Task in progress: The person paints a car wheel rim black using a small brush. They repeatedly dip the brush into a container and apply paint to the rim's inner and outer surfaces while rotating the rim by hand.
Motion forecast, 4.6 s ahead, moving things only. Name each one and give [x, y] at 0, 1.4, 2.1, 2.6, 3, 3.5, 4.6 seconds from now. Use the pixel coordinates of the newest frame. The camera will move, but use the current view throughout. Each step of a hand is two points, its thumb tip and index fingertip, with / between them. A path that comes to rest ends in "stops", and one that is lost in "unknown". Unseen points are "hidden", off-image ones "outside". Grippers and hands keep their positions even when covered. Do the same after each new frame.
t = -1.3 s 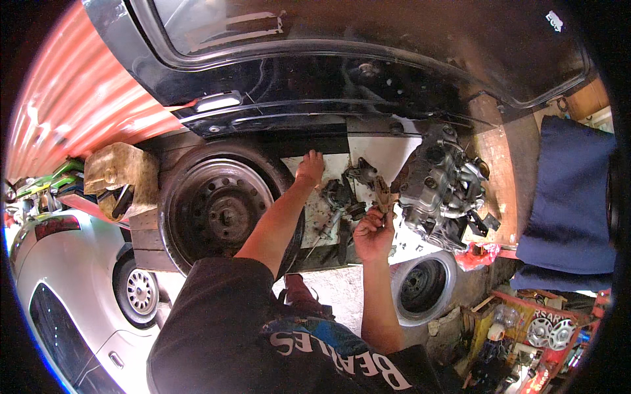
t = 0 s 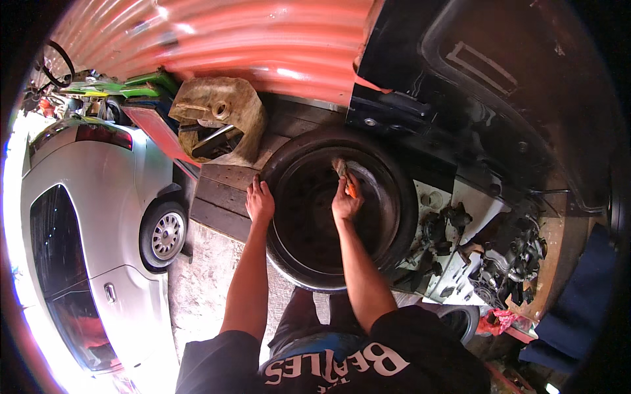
small paintbrush with orange handle: [345, 177] [344, 190] [318, 223] [323, 190] [330, 234] [331, 181] [342, 225]
right hand: [348, 178]/[353, 173] [344, 192]/[346, 186] [311, 223]/[310, 216] [319, 190]/[322, 180] [327, 241]/[328, 236] [329, 185]/[330, 185] [331, 229]/[336, 229]

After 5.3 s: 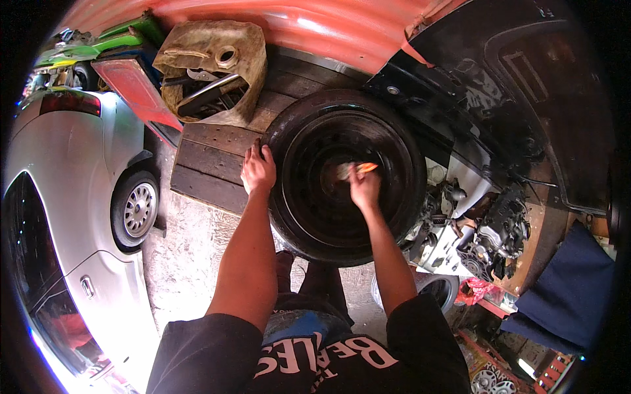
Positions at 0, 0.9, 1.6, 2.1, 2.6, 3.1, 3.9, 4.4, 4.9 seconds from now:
small paintbrush with orange handle: [356, 170] [361, 202] [330, 205] [329, 201] [333, 182] [351, 154] [335, 211] [374, 204] [332, 204]
right hand: [348, 166]/[350, 174] [362, 199]/[358, 190] [330, 203]/[333, 199] [329, 200]/[331, 196] [335, 184]/[334, 179] [345, 148]/[347, 142] [333, 210]/[335, 204] [369, 204]/[371, 200] [323, 204]/[324, 205]

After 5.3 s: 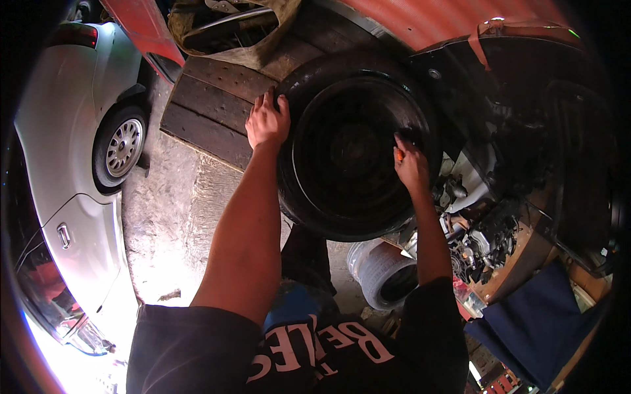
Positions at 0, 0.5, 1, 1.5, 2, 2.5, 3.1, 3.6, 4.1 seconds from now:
small paintbrush with orange handle: [398, 150] [343, 122] [332, 157] [351, 124] [378, 134] [373, 124] [362, 113] [376, 112] [385, 119]
right hand: [394, 151]/[395, 141] [334, 125]/[335, 122] [323, 156]/[324, 155] [351, 124]/[350, 122] [371, 132]/[372, 125] [369, 122]/[370, 114] [354, 116]/[358, 103] [365, 112]/[369, 103] [375, 115]/[372, 108]

